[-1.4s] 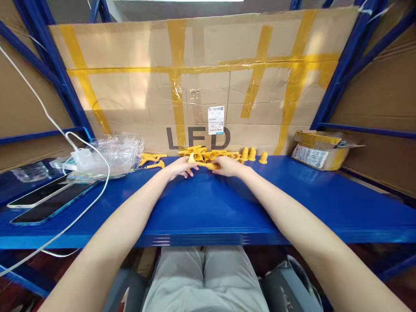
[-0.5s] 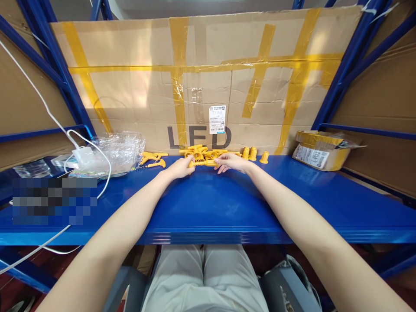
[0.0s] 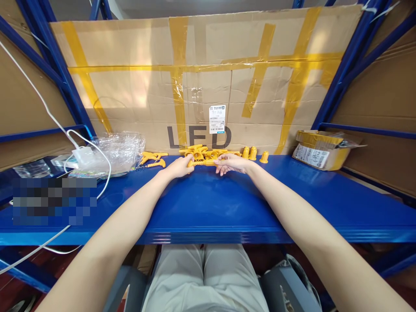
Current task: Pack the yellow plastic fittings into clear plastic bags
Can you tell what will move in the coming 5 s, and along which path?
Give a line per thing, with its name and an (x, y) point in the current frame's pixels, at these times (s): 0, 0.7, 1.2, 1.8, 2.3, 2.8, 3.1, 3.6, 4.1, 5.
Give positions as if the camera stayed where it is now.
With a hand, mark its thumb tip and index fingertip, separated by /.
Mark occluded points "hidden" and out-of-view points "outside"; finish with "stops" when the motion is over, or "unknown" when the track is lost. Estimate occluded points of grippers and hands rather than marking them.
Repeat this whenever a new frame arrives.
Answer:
yellow T-handle corkscrew: (196, 162) (196, 162) (196, 162) (197, 162) (212, 138) (211, 139) (200, 139) (200, 146) stops
yellow flared plastic sleeve: (210, 162) (209, 161) (210, 162) (210, 161) (226, 142) (224, 145) (207, 143) (204, 150) stops
left hand: (192, 168)/(194, 164) (194, 167)/(193, 163) (197, 168)/(193, 162) (198, 169)/(193, 162) (196, 160)/(192, 146) (195, 164)/(195, 161) (195, 165)/(194, 169) (195, 166)/(194, 169) (195, 166)/(194, 169) (162, 167)/(163, 161)
right hand: (211, 162)/(217, 163) (211, 160)/(212, 155) (210, 159)/(213, 159) (211, 156)/(213, 157) (229, 140)/(232, 140) (222, 149)/(219, 143) (210, 150)/(202, 146) (215, 146)/(213, 136) (260, 158)/(262, 150) (262, 163)/(263, 154)

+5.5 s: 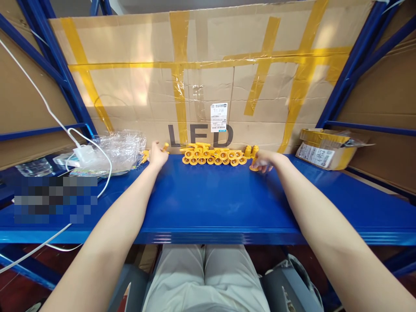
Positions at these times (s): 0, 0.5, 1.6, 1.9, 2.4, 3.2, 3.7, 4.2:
yellow T-handle corkscrew: (165, 147) (167, 146) (180, 149) (184, 151) (192, 156) (199, 161) stops
yellow flared plastic sleeve: (255, 165) (254, 165) (220, 161) (219, 162) (216, 161) stops
left hand: (167, 152)/(164, 145) (168, 146)/(162, 139) (182, 142)/(178, 139) (186, 146)/(184, 142) (194, 148)/(191, 144) (201, 164)/(202, 161) (200, 163)/(200, 161) (201, 164)/(198, 163)
right hand: (252, 169)/(254, 169) (250, 170)/(251, 166) (222, 165)/(217, 159) (220, 168)/(216, 162) (218, 166)/(214, 161) (218, 165)/(214, 159) (218, 155)/(222, 162) (217, 162)/(218, 158)

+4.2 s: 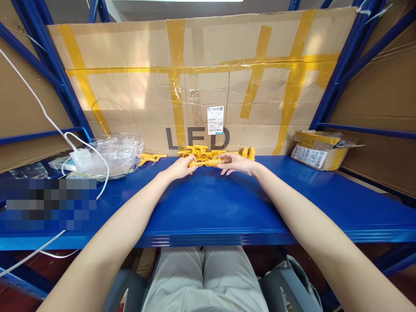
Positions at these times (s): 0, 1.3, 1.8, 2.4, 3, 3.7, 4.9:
yellow T-handle corkscrew: (196, 163) (195, 163) (195, 162) (222, 134) (206, 142) (206, 146) (204, 147)
yellow flared plastic sleeve: (213, 162) (209, 161) (209, 160) (234, 142) (214, 146) (213, 146) (208, 150)
right hand: (215, 164)/(216, 160) (212, 161)/(213, 159) (213, 160)/(215, 158) (230, 146)/(235, 139) (216, 151)/(210, 145) (215, 151)/(210, 141) (247, 159)/(244, 154)

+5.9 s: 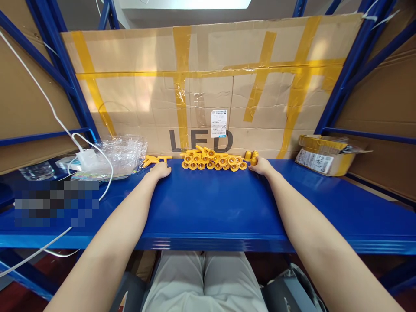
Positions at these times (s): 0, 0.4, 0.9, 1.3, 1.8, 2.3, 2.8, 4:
yellow T-handle corkscrew: (163, 159) (170, 167) (172, 169) (172, 157) (188, 161) (190, 163) stops
yellow flared plastic sleeve: (255, 154) (256, 154) (256, 151) (242, 147) (212, 163) stops
left hand: (170, 168)/(168, 169) (179, 166)/(179, 168) (169, 172)/(173, 168) (168, 164)/(173, 158) (188, 165)/(191, 162) (186, 165)/(189, 161) (194, 167)/(197, 164) (193, 167)/(193, 164)
right hand: (249, 167)/(253, 161) (252, 165)/(255, 160) (253, 155)/(255, 152) (245, 152)/(243, 146) (217, 163)/(208, 160) (219, 165)/(211, 164) (215, 168)/(208, 162) (213, 165)/(217, 161)

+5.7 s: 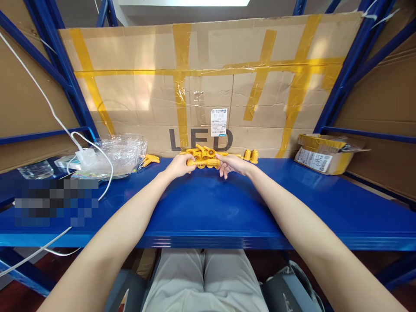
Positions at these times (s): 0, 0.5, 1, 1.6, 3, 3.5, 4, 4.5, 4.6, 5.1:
right hand: (214, 154)/(217, 168) (212, 162)/(214, 163) (213, 150)/(215, 167) (210, 166)/(215, 163) (212, 167)/(214, 162) (212, 165)/(216, 169) (208, 165)/(212, 165) (208, 168)/(208, 165) (208, 168)/(210, 168) (206, 170)/(215, 172)

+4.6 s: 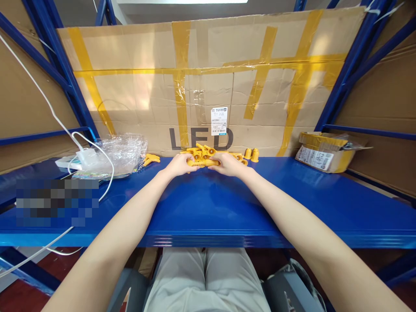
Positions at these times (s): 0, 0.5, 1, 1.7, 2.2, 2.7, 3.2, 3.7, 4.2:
yellow T-handle corkscrew: (194, 162) (196, 164) (197, 164) (196, 161) (215, 136) (215, 148) stops
yellow flared plastic sleeve: (211, 162) (212, 164) (211, 164) (211, 159) (227, 144) (221, 149) stops
left hand: (199, 167)/(193, 164) (200, 168)/(194, 165) (201, 169)/(196, 165) (201, 166)/(197, 158) (194, 165)/(193, 166) (195, 167)/(194, 171) (195, 168)/(195, 172) (195, 169)/(194, 172) (182, 168)/(180, 168)
right hand: (209, 167)/(211, 167) (207, 170)/(215, 171) (207, 168)/(214, 171) (211, 156)/(212, 159) (222, 147)/(225, 140) (219, 153)/(218, 145) (230, 145)/(227, 141) (253, 160)/(251, 154) unknown

